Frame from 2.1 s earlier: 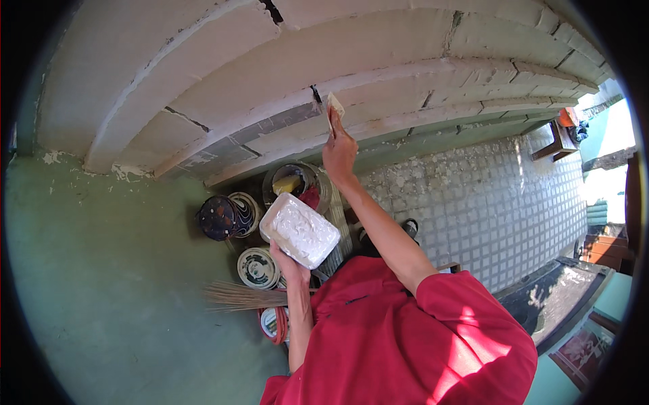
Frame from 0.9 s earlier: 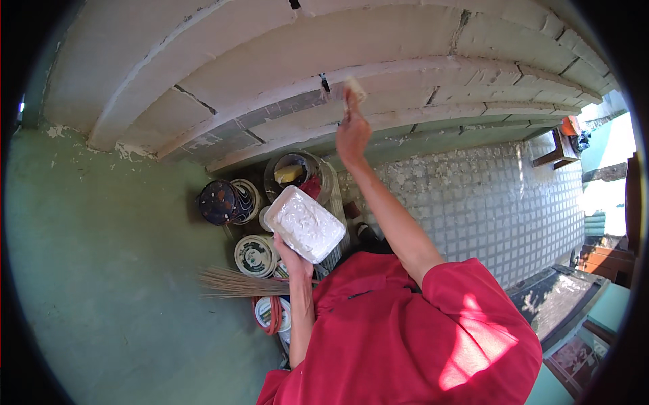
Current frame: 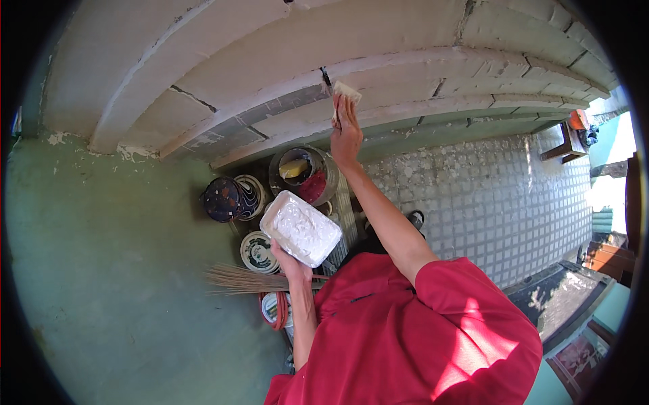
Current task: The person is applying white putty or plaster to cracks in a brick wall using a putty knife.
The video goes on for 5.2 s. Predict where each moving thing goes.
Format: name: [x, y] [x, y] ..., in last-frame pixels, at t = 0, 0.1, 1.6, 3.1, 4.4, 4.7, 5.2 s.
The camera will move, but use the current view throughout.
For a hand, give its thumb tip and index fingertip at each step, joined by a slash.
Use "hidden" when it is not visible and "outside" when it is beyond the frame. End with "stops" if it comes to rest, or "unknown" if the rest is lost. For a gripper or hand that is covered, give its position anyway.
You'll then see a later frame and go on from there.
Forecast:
white plastic tray of putty: [301, 230] [303, 228] [314, 220] [323, 214] [390, 193] [403, 196] [385, 195]
red plastic putty scraper: [343, 102] [339, 108] [362, 98] [374, 126] [396, 189] [409, 190] [406, 186]
left hand: [272, 237]/[284, 219] [273, 234]/[285, 216] [284, 225]/[298, 208] [292, 220]/[307, 204] [357, 190]/[370, 185] [371, 195]/[383, 189] [350, 196]/[368, 186]
right hand: [340, 121]/[344, 96] [349, 134]/[349, 108] [358, 107]/[360, 95] [374, 130]/[371, 129] [405, 182]/[400, 174] [417, 190]/[411, 182] [414, 184]/[407, 170]

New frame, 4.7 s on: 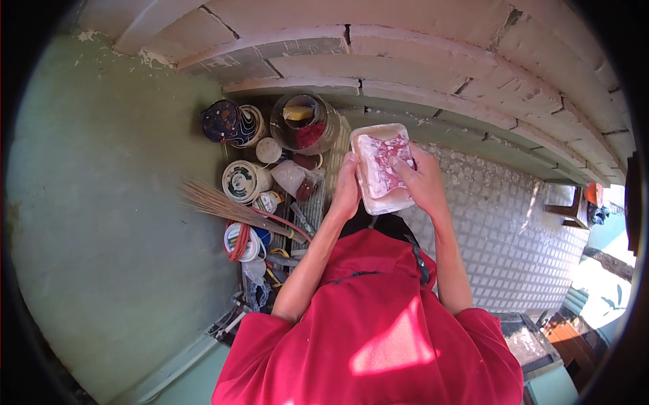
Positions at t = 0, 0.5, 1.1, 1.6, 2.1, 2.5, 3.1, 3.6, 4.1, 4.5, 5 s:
white plastic tray of putty: [384, 169] [368, 162] [319, 141] [297, 135] [285, 131] [282, 147] [287, 170] [286, 178] [289, 179] [286, 182] [288, 185]
red plastic putty scraper: [388, 162] [387, 157] [336, 137] [317, 137] [301, 104] [299, 89] [290, 77] [296, 89] [282, 79] [288, 73] [294, 76]
left hand: [353, 156]/[368, 155] [333, 150]/[355, 147] [287, 134]/[307, 130] [272, 133]/[290, 128] [260, 134]/[274, 129] [256, 151]/[269, 145] [261, 173]/[275, 167] [260, 181]/[274, 175] [262, 182]/[277, 176] [260, 184]/[275, 178] [262, 189]/[277, 182]
right hand: [395, 164]/[394, 155] [394, 157]/[394, 143] [336, 135]/[339, 127] [325, 138]/[328, 125] [309, 110]/[305, 104] [300, 93]/[302, 90] [297, 72]/[298, 70] [297, 90]/[296, 86] [280, 84]/[280, 80] [286, 71]/[287, 66] [294, 75]/[295, 69]

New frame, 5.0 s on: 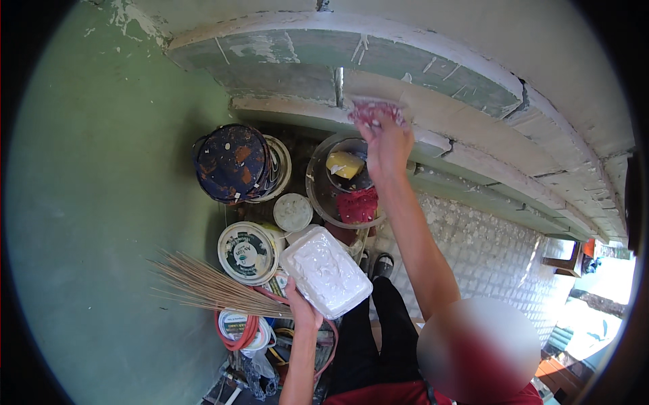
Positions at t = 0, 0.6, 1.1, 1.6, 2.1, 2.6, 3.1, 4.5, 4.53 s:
white plastic tray of putty: [326, 272] [328, 273] [324, 273] [330, 274] [325, 281] [319, 282] [321, 285] [310, 289] [309, 289]
red plastic putty scraper: [375, 113] [375, 123] [377, 180] [378, 115] [375, 95] [372, 121] [370, 118] [370, 123] [383, 127]
left hand: [287, 277]/[305, 264] [290, 277]/[306, 264] [287, 277]/[303, 264] [292, 277]/[308, 264] [288, 284]/[303, 271] [282, 285]/[298, 271] [283, 287]/[299, 273] [273, 291]/[286, 277] [273, 291]/[287, 277]
right hand: [378, 111]/[379, 102] [382, 135]/[376, 126] [399, 185]/[379, 179] [394, 147]/[389, 113] [387, 119]/[378, 91] [379, 148]/[377, 117] [375, 147]/[371, 117] [359, 141]/[372, 116] [367, 139]/[381, 117]

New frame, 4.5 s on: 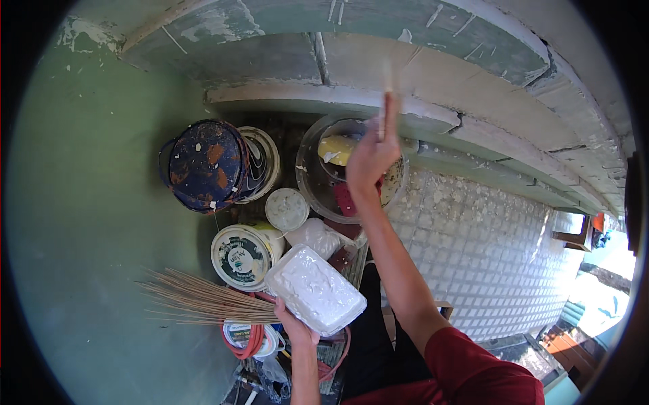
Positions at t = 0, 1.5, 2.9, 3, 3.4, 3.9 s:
red plastic putty scraper: [386, 101] [328, 60] [340, 71] [347, 83] [339, 73] [332, 76]
left hand: [277, 297]/[291, 278] [282, 297]/[297, 280] [286, 305]/[301, 287] stops
right hand: [368, 117]/[383, 89] [335, 96]/[348, 50] [358, 97]/[340, 65] [361, 110]/[345, 78] [358, 100]/[340, 68] [353, 99]/[336, 73]

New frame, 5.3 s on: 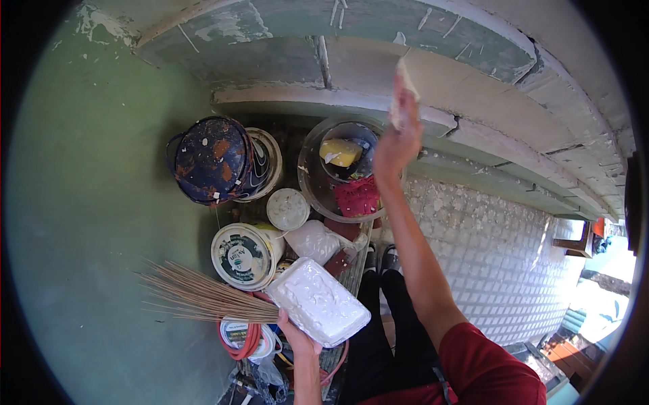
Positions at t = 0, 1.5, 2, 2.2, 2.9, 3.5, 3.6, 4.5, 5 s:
white plastic tray of putty: [318, 302] [319, 300] [354, 280] [399, 278] [473, 291] [509, 262] [509, 258] [472, 257] [408, 197]
red plastic putty scraper: [403, 93] [330, 79] [494, 250] [502, 295] [490, 290] [540, 272] [547, 277] [522, 260] [494, 168]
left hand: [278, 309]/[294, 290] [279, 307]/[294, 287] [299, 290]/[321, 266] [334, 284]/[363, 246] [430, 268]/[449, 258] [486, 245]/[494, 236] [486, 246]/[491, 232] [443, 238]/[453, 228] [371, 184]/[381, 180]
right hand: [397, 117]/[410, 94] [344, 110]/[345, 72] [518, 253]/[501, 249] [527, 300]/[518, 269] [506, 293]/[512, 247] [548, 276]/[549, 245] [556, 282]/[556, 248] [529, 263]/[523, 244] [499, 182]/[506, 164]

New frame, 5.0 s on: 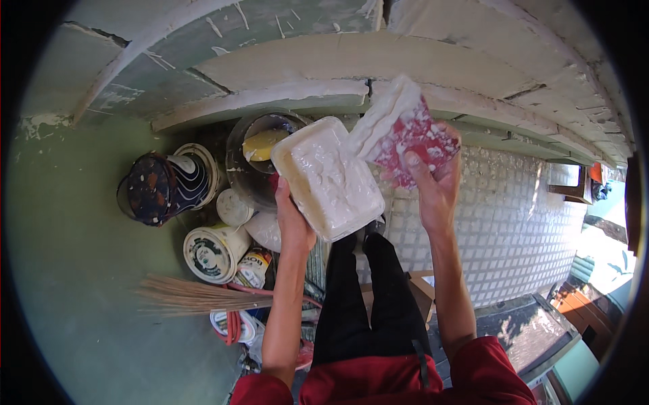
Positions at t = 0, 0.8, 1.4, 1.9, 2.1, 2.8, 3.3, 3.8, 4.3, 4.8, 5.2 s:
white plastic tray of putty: [328, 179] [286, 237] [278, 251] [276, 257] [276, 255] [274, 259] [270, 263] [269, 267] [272, 270] stops
red plastic putty scraper: [406, 137] [326, 63] [390, 104] [366, 85] [359, 87] [285, 93] [269, 83] [288, 79] [350, 112] [355, 62] [385, 63]
left hand: [278, 178]/[300, 167] [240, 242]/[259, 224] [232, 257]/[248, 239] [234, 262]/[251, 245] [234, 261]/[250, 244] [231, 265]/[246, 248] [227, 269]/[242, 251] [227, 274]/[241, 255] [230, 278]/[244, 257] stops
right hand: [412, 153]/[427, 127] [307, 87]/[329, 52] [363, 124]/[378, 101] [353, 107]/[369, 83] [351, 109]/[366, 84] [285, 118]/[294, 88] [268, 108]/[280, 80] [267, 106]/[284, 75] [351, 130]/[354, 97] [373, 90]/[361, 53] [397, 99]/[396, 57]

